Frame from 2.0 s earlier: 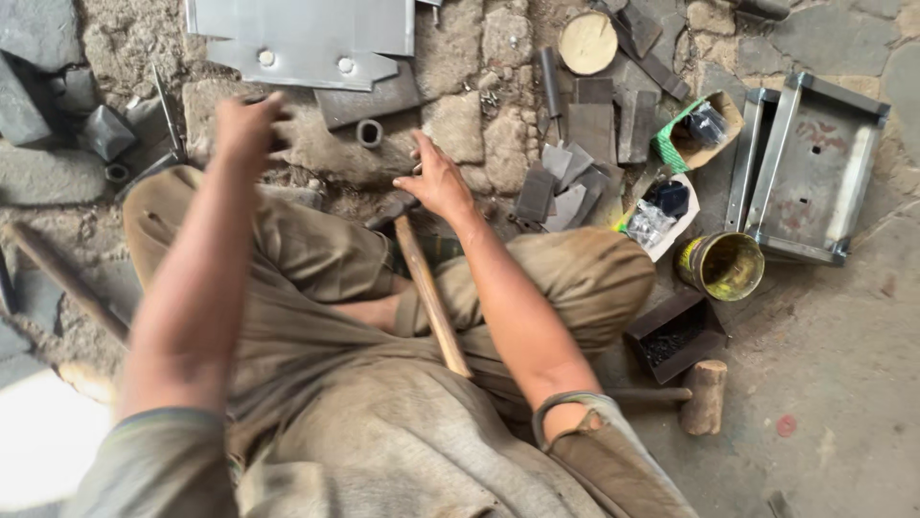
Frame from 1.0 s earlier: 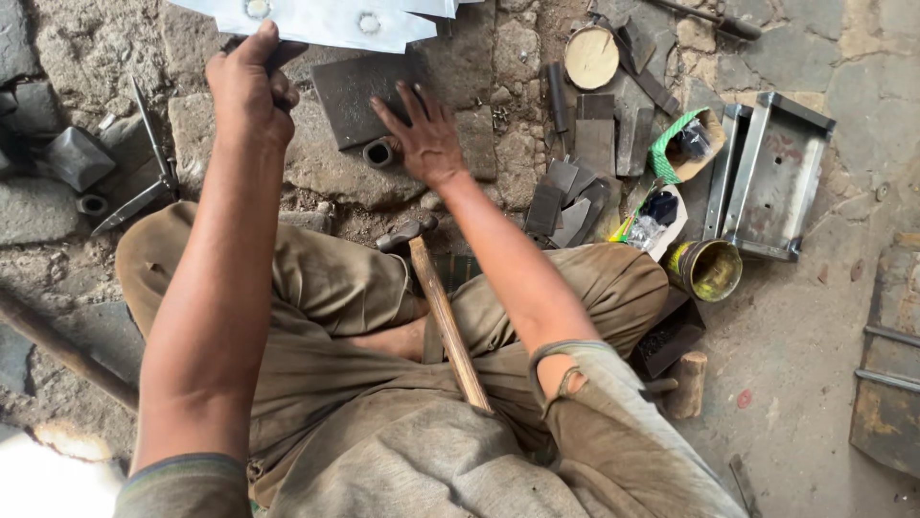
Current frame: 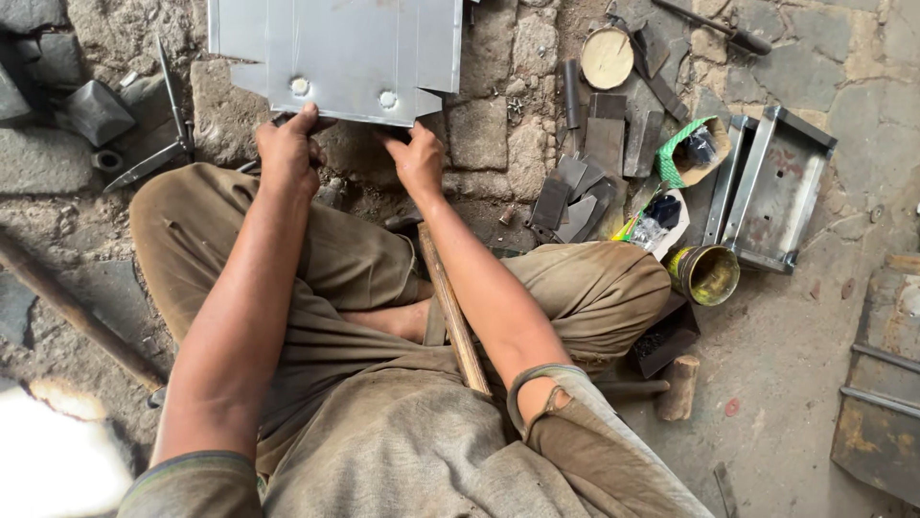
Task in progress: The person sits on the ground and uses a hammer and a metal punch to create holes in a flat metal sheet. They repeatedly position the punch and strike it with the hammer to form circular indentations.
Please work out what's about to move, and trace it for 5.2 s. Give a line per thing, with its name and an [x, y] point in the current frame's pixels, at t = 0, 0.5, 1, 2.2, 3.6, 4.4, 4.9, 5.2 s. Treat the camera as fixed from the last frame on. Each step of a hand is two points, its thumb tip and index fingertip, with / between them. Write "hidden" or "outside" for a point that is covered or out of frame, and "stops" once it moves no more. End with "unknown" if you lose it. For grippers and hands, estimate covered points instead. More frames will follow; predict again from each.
notched flat metal sheet: [338, 50] [378, 57] stops
wooden-handled ball-peen hammer: [447, 299] [448, 290] [542, 213] [482, 254] [459, 265] [769, 192] [480, 192] [470, 253]
short thick metal punch: hidden hidden [379, 79] hidden [277, 127] [358, 91] [343, 77] [358, 148]
left hand: [311, 106]/[312, 111] [304, 136]/[302, 141] [391, 90]/[385, 75] [293, 105]/[287, 114] [298, 127]/[272, 111] [362, 104]/[352, 65] [351, 93]/[328, 46] [368, 156]/[361, 135]
right hand: [378, 130]/[393, 122] [427, 286]/[456, 248] [504, 277]/[507, 250] [483, 253]/[480, 275] [433, 261]/[441, 246] [609, 250]/[590, 204] [484, 222]/[485, 227] [460, 248]/[458, 264]

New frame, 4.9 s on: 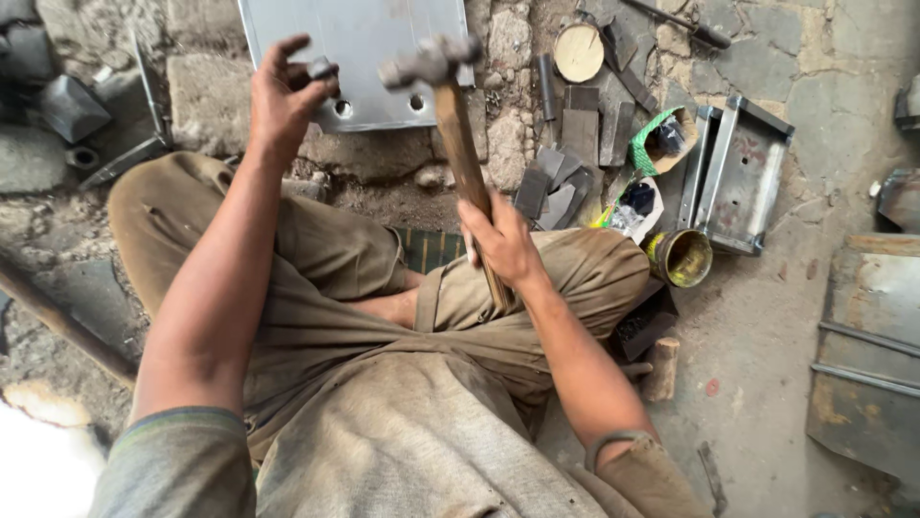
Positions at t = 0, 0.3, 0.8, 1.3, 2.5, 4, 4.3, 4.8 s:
notched flat metal sheet: [356, 52] [356, 52] [356, 52] [356, 52] outside [396, 56] [397, 45] [368, 20]
wooden-handled ball-peen hammer: [463, 165] [456, 233] [466, 129] [461, 220] [446, 231] stops
short thick metal punch: [322, 70] [340, 142] [334, 95] [332, 99] hidden outside stops
left hand: [331, 86]/[307, 40] [350, 149]/[343, 128] [341, 108]/[317, 67] [336, 106]/[312, 59] [34, 10]/[42, 6] [285, 28]/[281, 35] [293, 27]/[289, 27] [309, 68]/[307, 69]
right hand: [467, 208]/[468, 214] [444, 237]/[443, 254] [452, 196]/[453, 195] [451, 232]/[452, 246] [311, 127]/[306, 112] [336, 103]/[336, 104] [342, 89]/[352, 106] [382, 120]/[395, 104]

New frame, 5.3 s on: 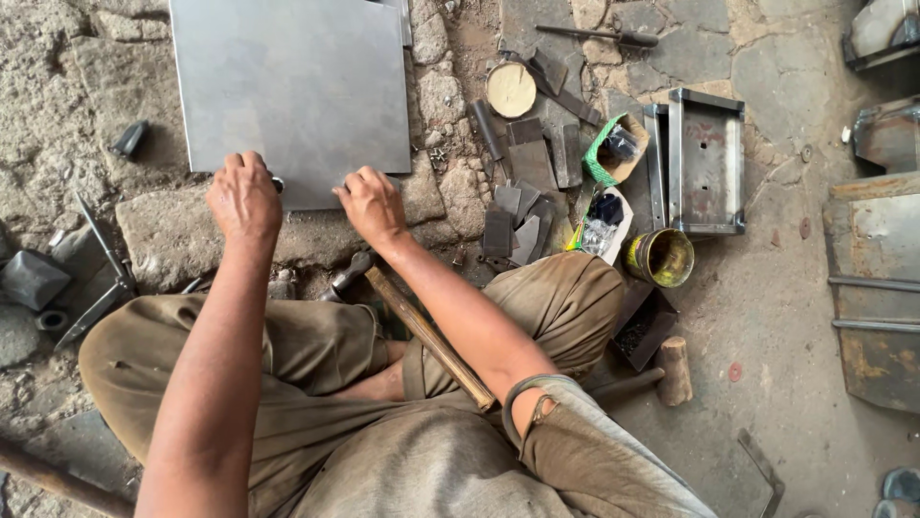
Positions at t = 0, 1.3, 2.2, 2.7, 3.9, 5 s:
notched flat metal sheet: [292, 94] [297, 93] [300, 81] [305, 69] [306, 66] [311, 104]
left hand: [253, 171]/[248, 170] [256, 152]/[251, 168] [275, 171]/[260, 164] [279, 160]/[257, 158] [277, 151]/[266, 150] [282, 150]/[268, 149]
right hand: [328, 183]/[342, 180] [353, 162]/[351, 174] [333, 175]/[348, 174] [343, 173]/[356, 178] [341, 164]/[350, 170] [355, 166]/[363, 165]

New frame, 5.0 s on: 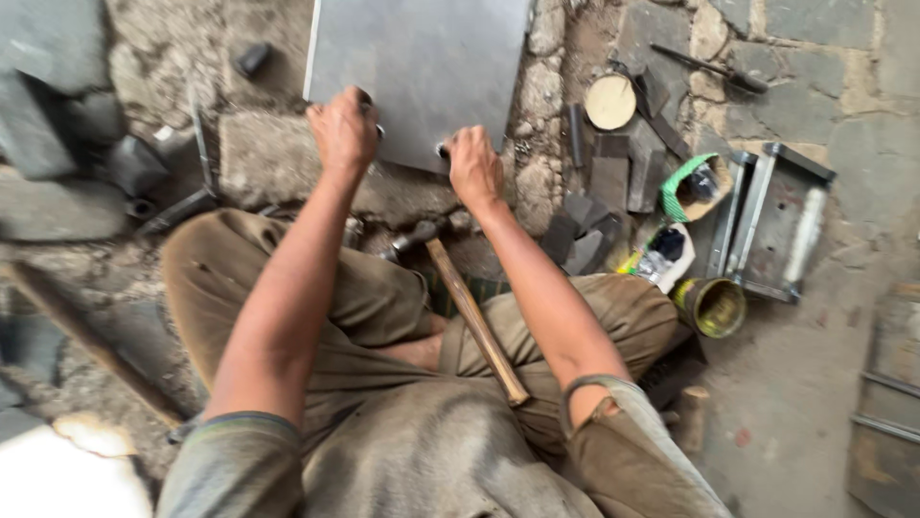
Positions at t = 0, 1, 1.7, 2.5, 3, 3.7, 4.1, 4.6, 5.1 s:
notched flat metal sheet: [417, 69] [401, 62] [408, 65] [410, 76] [408, 67] [449, 58] [457, 65] [460, 75] [459, 79]
wooden-handled ball-peen hammer: [470, 311] [497, 290] [443, 168] [448, 173] [443, 172] [492, 177] [537, 159] [473, 177] [493, 182]
left hand: [375, 106]/[363, 102] [358, 122]/[329, 120] [371, 118]/[335, 111] [370, 119]/[337, 112] [372, 118]/[336, 113] [421, 149]/[414, 154] [408, 134]/[373, 140] [412, 133]/[390, 134] [409, 131]/[388, 133]
right hand: [442, 139]/[448, 140] [474, 290]/[484, 262] [456, 194]/[470, 204] [471, 198]/[467, 197] [464, 196]/[466, 210] [504, 191]/[494, 205] [533, 210]/[519, 194] [485, 196]/[486, 215] [505, 209]/[495, 208]

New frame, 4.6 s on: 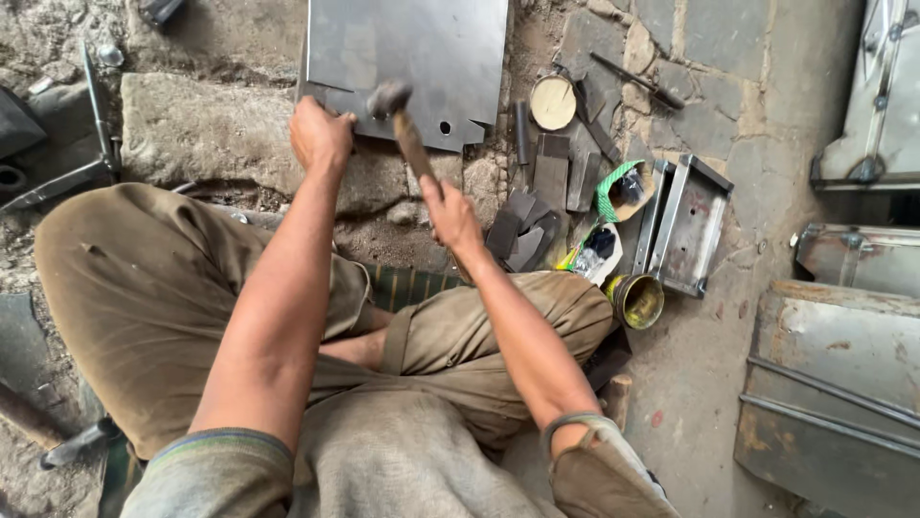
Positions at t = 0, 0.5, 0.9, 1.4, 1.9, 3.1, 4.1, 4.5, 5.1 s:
notched flat metal sheet: [407, 60] [405, 65] [404, 49] [403, 54] [406, 56] [396, 42] [324, 24] [334, 39] [343, 39]
wooden-handled ball-peen hammer: [420, 165] [441, 172] [424, 170] [416, 161] [399, 146] [466, 250] [483, 211] [408, 140] [435, 149]
left hand: [353, 116]/[328, 115] [350, 114]/[327, 114] [350, 115]/[325, 113] [350, 118]/[326, 120] [350, 118]/[327, 121] [381, 125]/[372, 132] [331, 119]/[315, 79] [336, 120]/[283, 60] [378, 120]/[308, 65]
right hand: [430, 188]/[430, 208] [451, 201]/[440, 200] [431, 191]/[428, 215] [424, 180]/[425, 198] [408, 161]/[413, 184] [463, 220]/[438, 256] [483, 210]/[455, 233] [416, 164]/[422, 189] [440, 166]/[438, 184]

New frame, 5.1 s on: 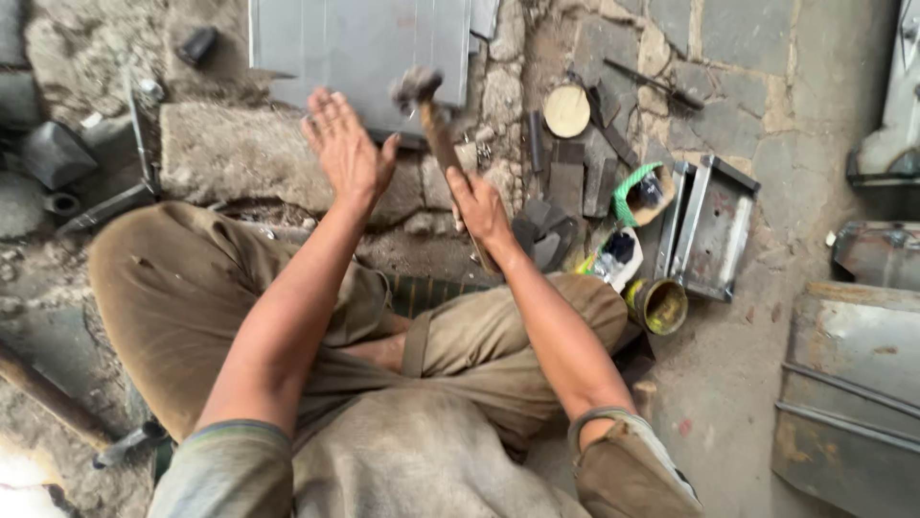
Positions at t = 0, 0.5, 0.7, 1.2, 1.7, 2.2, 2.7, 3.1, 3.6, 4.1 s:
notched flat metal sheet: [359, 60] [383, 61] [383, 48] [383, 53] [361, 11] stops
wooden-handled ball-peen hammer: [448, 161] [407, 144] [402, 147] [420, 162] [450, 262] [431, 284] stops
metal dividers: [149, 183] [149, 183] [149, 183] [149, 183] [149, 183] [149, 183] [186, 152] [177, 149] [272, 175] hidden
left hand: [395, 134]/[328, 86] [322, 99]/[305, 100] [322, 103]/[303, 104] [324, 101]/[305, 104] [278, 128]/[249, 127] [55, 260]/[36, 258] [143, 291]/[124, 283] [128, 309]/[103, 300] [143, 336]/[131, 317] [251, 320]/[241, 299]
right hand: [455, 177]/[454, 194] [424, 165]/[426, 189] [418, 169]/[420, 195] [425, 173]/[427, 196] [445, 247]/[466, 249] [127, 181]/[120, 158] [216, 101]/[213, 104] [193, 97]/[185, 100] [283, 170]/[275, 160] [414, 269]/[458, 230]

